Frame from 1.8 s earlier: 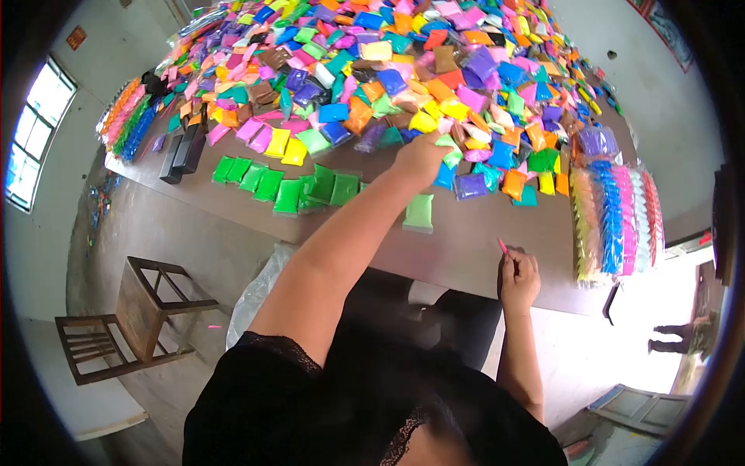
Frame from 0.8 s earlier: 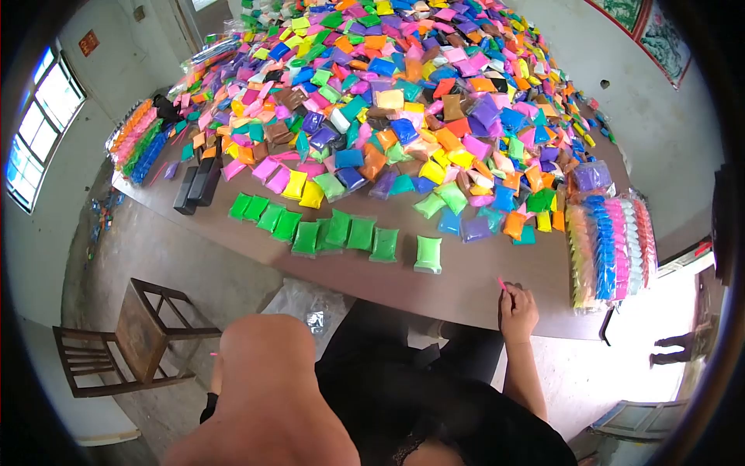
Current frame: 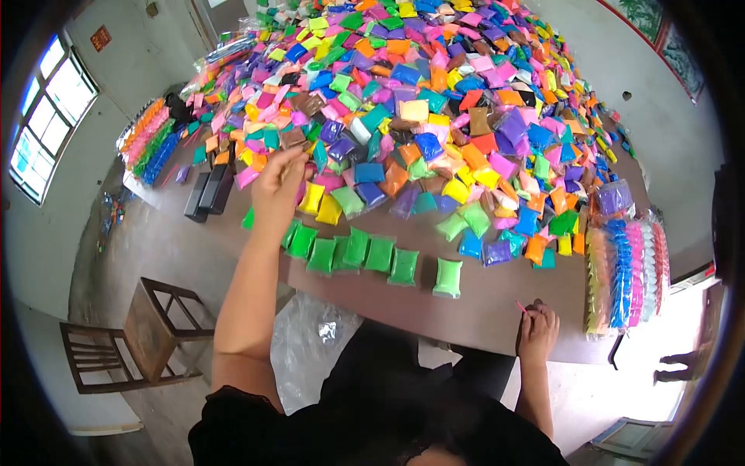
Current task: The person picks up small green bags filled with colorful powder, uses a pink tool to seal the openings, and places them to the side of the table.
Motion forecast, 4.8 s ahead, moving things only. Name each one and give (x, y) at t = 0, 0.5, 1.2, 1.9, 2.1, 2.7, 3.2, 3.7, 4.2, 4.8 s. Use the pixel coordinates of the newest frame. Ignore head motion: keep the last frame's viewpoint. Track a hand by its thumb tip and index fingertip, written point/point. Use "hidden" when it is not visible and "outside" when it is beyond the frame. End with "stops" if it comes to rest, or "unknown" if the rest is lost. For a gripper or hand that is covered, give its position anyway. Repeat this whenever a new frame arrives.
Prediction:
pink plastic tool: (521, 308) (522, 310) (521, 311) (542, 307) (549, 305) (545, 304) (545, 304) (516, 317) (528, 309) (500, 326)
small green bag: hidden hidden hidden (500, 190) (513, 254) (502, 325) stops
small green bag: hidden hidden hidden (510, 212) (510, 231) (507, 282) stops
left hand: (297, 164)/(298, 151) (335, 60)/(325, 45) (394, 27)/(390, 16) (517, 214)/(517, 187) (515, 259)/(520, 245) (489, 337)/(508, 324) (488, 335)/(503, 324) (488, 333)/(501, 325) (489, 340)/(502, 324) (488, 345)/(500, 336)
right hand: (527, 316)/(530, 316) (526, 318)/(530, 317) (526, 319)/(530, 318) (531, 315)/(534, 314) (547, 316)/(548, 315) (543, 315)/(544, 313) (545, 313)/(545, 312) (522, 322)/(522, 324) (529, 318)/(528, 317) (506, 328)/(507, 328)

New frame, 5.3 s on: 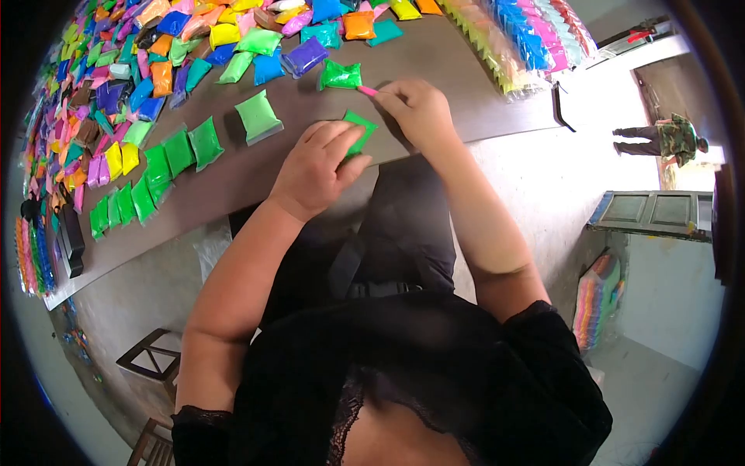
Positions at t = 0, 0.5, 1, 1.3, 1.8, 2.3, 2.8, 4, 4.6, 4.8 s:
pink plastic tool: (369, 92) (382, 115) (362, 128) (384, 99) (384, 100) (359, 98) (336, 116) (347, 119) (371, 101) (385, 102)
small green bag: (355, 132) (356, 130) (355, 131) (349, 136) (345, 129) (342, 127) (343, 129) (346, 135) (348, 140) (343, 146)
left hand: (358, 157)/(362, 134) (359, 166)/(365, 144) (361, 166)/(366, 145) (327, 150)/(344, 142) (337, 158)/(351, 141) (345, 159)/(352, 138) (347, 162)/(351, 143) (351, 170)/(355, 147) (338, 165)/(348, 144) (336, 158)/(343, 138)
right hand: (380, 97)/(386, 97) (391, 119)/(394, 123) (376, 130)/(379, 132) (392, 108)/(395, 109) (393, 108)/(396, 110) (366, 103)/(373, 104) (347, 112)/(351, 110) (357, 120)/(361, 118) (382, 107)/(387, 106) (389, 111)/(391, 111)

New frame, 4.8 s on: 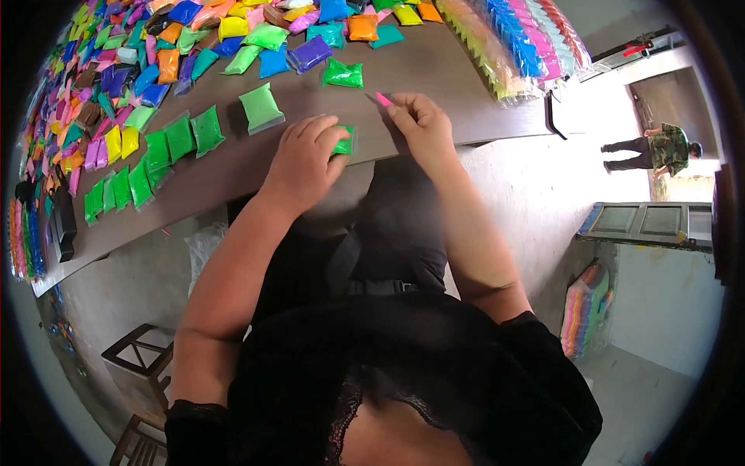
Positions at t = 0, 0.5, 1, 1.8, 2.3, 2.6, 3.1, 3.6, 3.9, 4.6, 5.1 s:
pink plastic tool: (384, 101) (393, 133) (399, 140) (402, 139) (364, 119) (354, 133) (353, 125) (357, 115) (380, 130) (383, 142) (377, 137)
small green bag: (342, 140) (360, 150) (361, 161) (358, 170) (354, 121) (355, 122) (351, 116) (337, 130) (360, 141) (367, 137) (365, 144)
left hand: (335, 151)/(343, 132) (345, 155)/(362, 141) (340, 166)/(362, 154) (361, 180)/(367, 156) (340, 145)/(341, 125) (337, 144)/(334, 140) (331, 131)/(326, 128) (336, 128)/(331, 124) (362, 140)/(355, 138) (364, 138)/(361, 136) (363, 162)/(367, 140)
right hand: (388, 109)/(390, 110) (383, 143)/(385, 162) (390, 162)/(386, 165) (384, 154)/(380, 165) (353, 128)/(352, 134) (349, 146)/(352, 141) (349, 139)/(350, 134) (352, 132)/(346, 136) (373, 140)/(365, 148) (394, 147)/(393, 146) (388, 140)/(392, 142)

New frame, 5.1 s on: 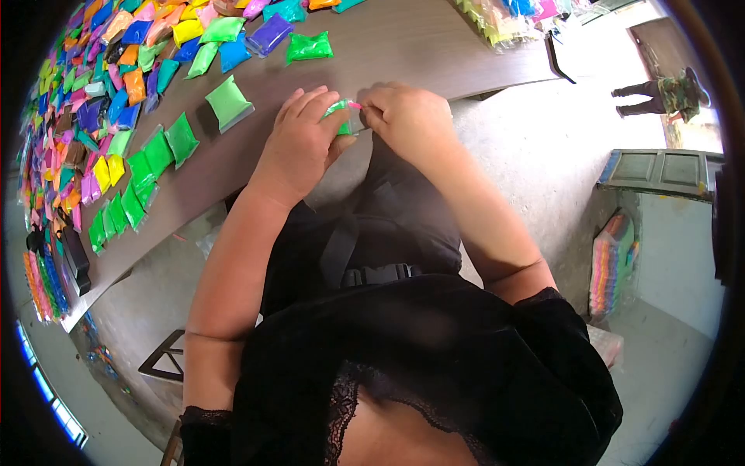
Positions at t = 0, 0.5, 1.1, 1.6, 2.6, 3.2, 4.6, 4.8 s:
pink plastic tool: (355, 106) (348, 100) (350, 94) (355, 96) (345, 98) (357, 91) (348, 98) (347, 99)
right hand: (367, 107)/(373, 109) (358, 99)/(366, 99) (357, 100)/(369, 103) (365, 101)/(370, 101) (357, 97)/(362, 96) (369, 89)/(372, 90) (357, 98)/(364, 95) (362, 90)/(361, 89)

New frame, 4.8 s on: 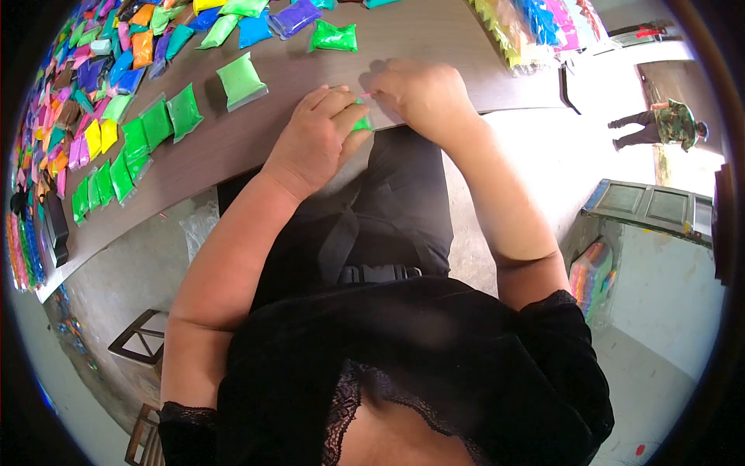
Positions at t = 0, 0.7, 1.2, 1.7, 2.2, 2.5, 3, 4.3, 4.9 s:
pink plastic tool: (367, 97) hidden hidden (375, 145) (376, 97) (365, 91) (363, 92) (365, 93) (355, 95)
small green bag: (360, 115) (346, 100) (342, 100) (342, 102) (345, 113) (345, 112) hidden (347, 112) (346, 112)
left hand: (363, 133)/(363, 108) (342, 128)/(354, 112) (341, 124)/(350, 110) (344, 125)/(351, 114) (350, 130)/(352, 110) (350, 130)/(352, 110) unknown
right hand: (384, 91)/(383, 90) (388, 107)/(379, 107) (375, 114)/(373, 114) (384, 128)/(385, 126) (386, 103)/(384, 102) (374, 94)/(373, 95) (373, 94)/(373, 93) (376, 96)/(376, 93) (363, 94)/(365, 90)

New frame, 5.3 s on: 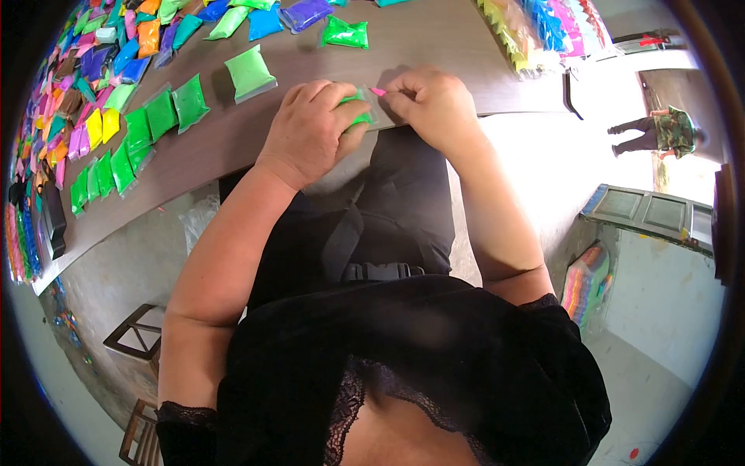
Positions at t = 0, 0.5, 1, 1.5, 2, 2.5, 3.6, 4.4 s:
pink plastic tool: (378, 92) (376, 87) (369, 95) (374, 94) (373, 90) (372, 91) (371, 103) (404, 60)
small green bag: (357, 108) (357, 108) (356, 109) (355, 109) (357, 108) (357, 109) (357, 109) (352, 87)
right hand: (391, 93)/(392, 92) (387, 91)/(387, 89) (380, 97)/(379, 94) (384, 97)/(385, 94) (384, 94)/(383, 93) (382, 95)/(381, 93) (383, 102)/(383, 103) (404, 69)/(400, 71)

